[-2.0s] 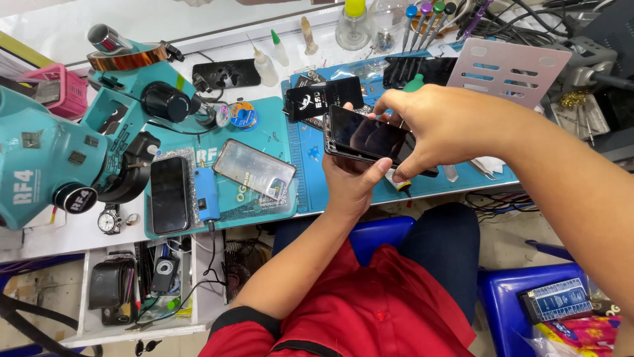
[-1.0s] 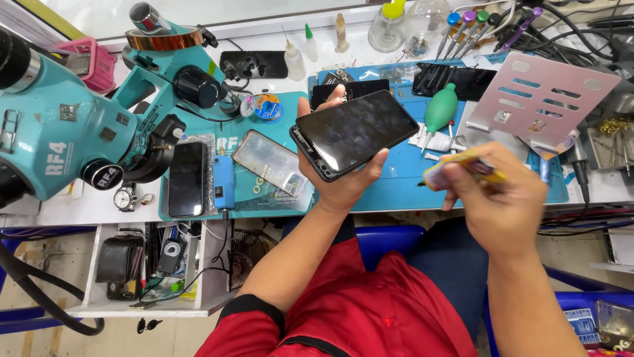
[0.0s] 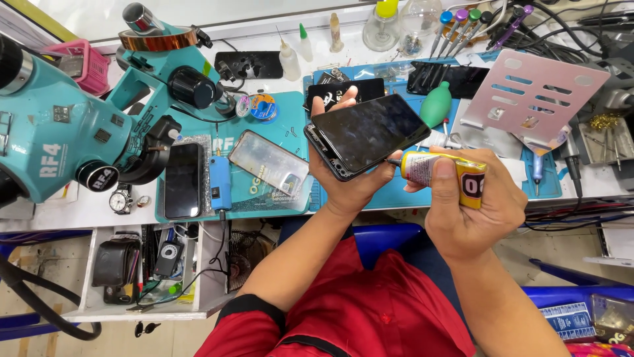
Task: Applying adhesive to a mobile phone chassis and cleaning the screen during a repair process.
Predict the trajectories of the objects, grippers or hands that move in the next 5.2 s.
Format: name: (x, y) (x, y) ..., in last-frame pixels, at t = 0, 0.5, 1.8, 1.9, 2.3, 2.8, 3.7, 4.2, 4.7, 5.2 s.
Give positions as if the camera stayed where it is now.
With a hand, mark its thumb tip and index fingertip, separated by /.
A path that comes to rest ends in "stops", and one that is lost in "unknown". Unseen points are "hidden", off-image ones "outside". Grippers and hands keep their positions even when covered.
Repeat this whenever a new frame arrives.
black smartphone with loose screen: (367, 135) (371, 135) (377, 137) (377, 137) (377, 137) (379, 138) (380, 139) (380, 139) (356, 125) (365, 132)
yellow glue tube: (441, 174) (443, 174) (440, 177) (439, 177) (437, 179) (435, 181) (430, 187) (439, 188) (501, 175) (487, 175)
left hand: (388, 169)/(319, 101) (396, 170)/(323, 102) (401, 175)/(328, 101) (403, 173)/(328, 102) (406, 173)/(329, 100) (407, 165)/(332, 101) (407, 161)/(335, 103) (406, 159)/(334, 101) (363, 141)/(304, 91) (374, 153)/(312, 96)
right hand: (447, 157)/(436, 160) (448, 156)/(439, 161) (446, 159)/(438, 160) (445, 160)/(436, 161) (443, 163)/(436, 160) (440, 165)/(430, 166) (434, 170)/(423, 170) (444, 170)/(430, 171) (512, 162)/(498, 167) (498, 157)/(483, 154)

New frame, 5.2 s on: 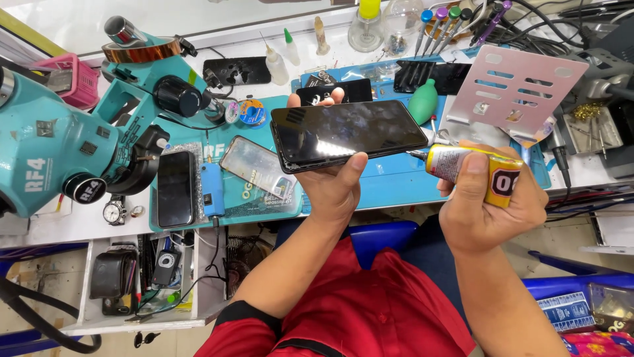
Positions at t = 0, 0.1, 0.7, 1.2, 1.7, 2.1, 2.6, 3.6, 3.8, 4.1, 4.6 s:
black smartphone with loose screen: (348, 134) (349, 135) (352, 135) (356, 137) (358, 137) (360, 138) (362, 138) (358, 129) (363, 131) stops
yellow glue tube: (470, 171) (468, 169) (464, 168) (458, 170) (455, 170) (450, 170) (442, 174) (404, 176) stops
left hand: (357, 154)/(295, 101) (359, 155)/(294, 100) (362, 156)/(301, 101) (368, 158)/(309, 104) (370, 156)/(310, 103) (374, 156)/(313, 102) (376, 157)/(314, 104) (367, 145)/(323, 96) (371, 148)/(329, 99) (371, 147)/(329, 97) (354, 145)/(332, 97)
right hand: (478, 153)/(465, 151) (477, 152)/(464, 148) (471, 148)/(456, 149) (467, 151)/(454, 150) (463, 150)/(448, 150) (461, 150)/(444, 152) (451, 154)/(436, 158) (419, 175)/(408, 113) (413, 171)/(405, 113) (412, 170)/(411, 111) (414, 171)/(411, 113)

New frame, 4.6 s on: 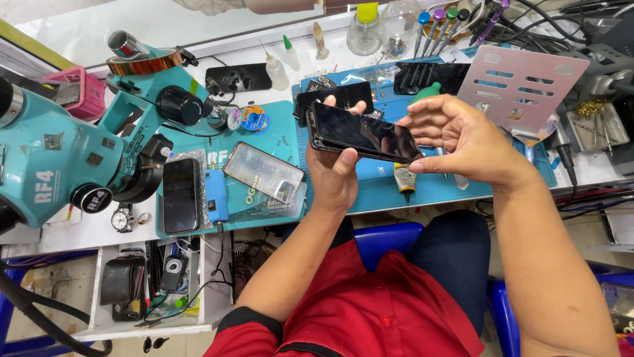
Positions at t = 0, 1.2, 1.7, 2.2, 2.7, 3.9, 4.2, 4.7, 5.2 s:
black smartphone with loose screen: (365, 134) (331, 130) (349, 135) (350, 137) (352, 138) (356, 140) (353, 139) (344, 129) (345, 130)
yellow glue tube: (404, 178) (413, 166) (440, 168) (431, 163) (432, 163) (421, 168) (431, 165) (396, 181) hidden
left hand: (353, 148)/(331, 101) (330, 147)/(286, 102) (343, 159)/(306, 108) (345, 162)/(306, 110) (348, 163)/(309, 110) (353, 165)/(314, 111) (349, 163)/(311, 110) (335, 149)/(301, 106) (338, 151)/(300, 106)
right hand: (414, 172)/(410, 115) (402, 178)/(417, 174) (447, 158)/(442, 156) (436, 151)/(427, 156) (436, 148)/(427, 155) (426, 155)/(420, 160) (433, 151)/(421, 159) (395, 193)/(363, 170) (389, 192)/(352, 156)

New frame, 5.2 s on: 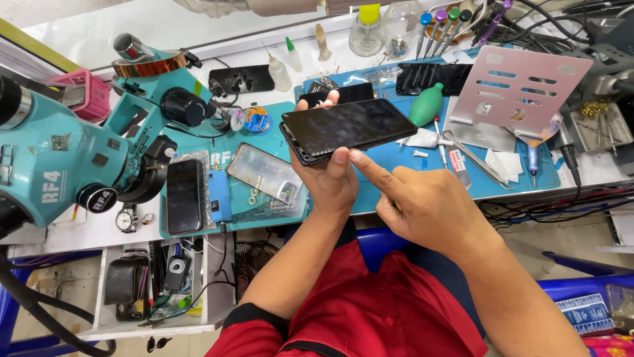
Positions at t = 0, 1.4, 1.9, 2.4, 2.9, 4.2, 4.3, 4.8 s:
black smartphone with loose screen: (348, 129) (333, 130) (313, 125) (311, 121) (309, 120) (334, 131) (339, 135) (356, 138)
yellow glue tube: hidden (416, 188) (407, 180) stops
white cleaning wipe: (504, 165) (504, 165) (504, 165) (501, 163) (499, 158) (470, 178) stops
left hand: (341, 150)/(303, 106) (318, 152)/(286, 109) (296, 145)/(262, 106) (288, 138)/(267, 104) (280, 138)/(263, 103) (286, 134)/(313, 100) (291, 138)/(319, 100) (318, 141)/(334, 107)
right hand: (392, 191)/(355, 156) (407, 187)/(389, 141) (410, 190)/(400, 153) (498, 174)/(504, 161) (500, 165)/(505, 152) (485, 156)/(485, 147) (482, 147)/(488, 128) (380, 176)/(373, 109)

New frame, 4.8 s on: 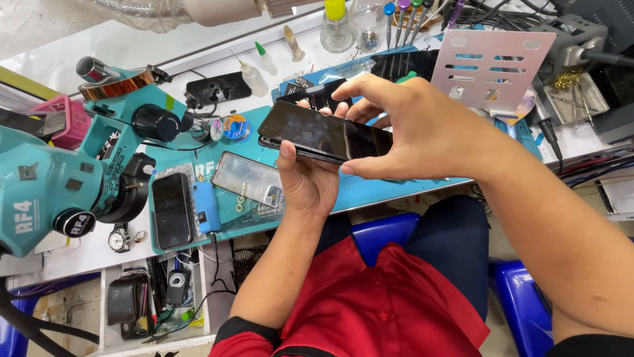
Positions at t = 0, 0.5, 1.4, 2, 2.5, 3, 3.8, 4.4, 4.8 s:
black smartphone with loose screen: (325, 136) (327, 131) (335, 133) (294, 130) (293, 132) (302, 144) (310, 148) stops
yellow glue tube: (383, 171) (383, 171) (383, 171) (379, 166) (377, 173) (439, 171) (425, 165) (428, 163) (433, 162)
left hand: (288, 143)/(304, 106) (291, 140)/(302, 102) (314, 145)/(305, 98) (271, 144)/(250, 103) (274, 148)/(243, 108) (299, 169)/(248, 121) (307, 177)/(252, 125) stops
right hand: (350, 172)/(335, 105) (349, 162)/(333, 100) (359, 161)/(342, 95) (389, 171)/(387, 153) (394, 184)/(386, 158) (447, 160)/(435, 153) (432, 152)/(426, 147) (434, 150)/(429, 143) (441, 147)/(431, 140)

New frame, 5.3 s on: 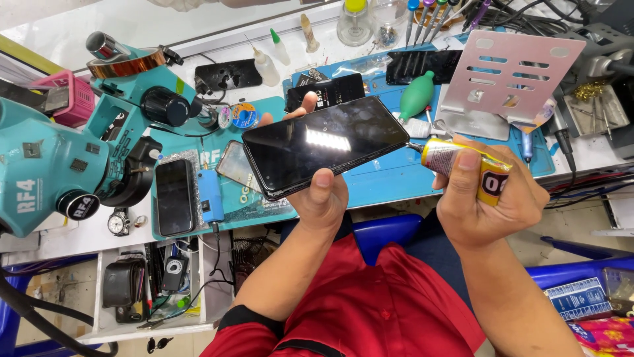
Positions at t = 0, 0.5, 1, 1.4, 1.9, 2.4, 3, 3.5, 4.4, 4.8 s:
black smartphone with loose screen: (325, 145) (325, 145) (326, 145) (326, 145) (323, 134) (332, 126) (329, 127) (318, 125) (321, 123) (311, 121)
yellow glue tube: (463, 166) (468, 165) (461, 167) (455, 170) (470, 158) (410, 173) (416, 170) stops
left hand: (322, 172)/(267, 118) (322, 175)/(267, 120) (323, 174)/(270, 121) (323, 173)/(272, 122) (320, 156)/(271, 112) (329, 127)/(292, 109) (341, 131)/(290, 110) (325, 131)/(277, 110) (301, 130)/(289, 99) (286, 131)/(278, 98)
right hand: (472, 149)/(459, 141) (477, 150)/(462, 142) (469, 150)/(456, 144) (463, 155)/(452, 146) (478, 145)/(458, 139) (401, 167)/(404, 150) (382, 165)/(377, 128) (431, 158)/(434, 125) (449, 168)/(454, 168) (456, 174)/(452, 160)

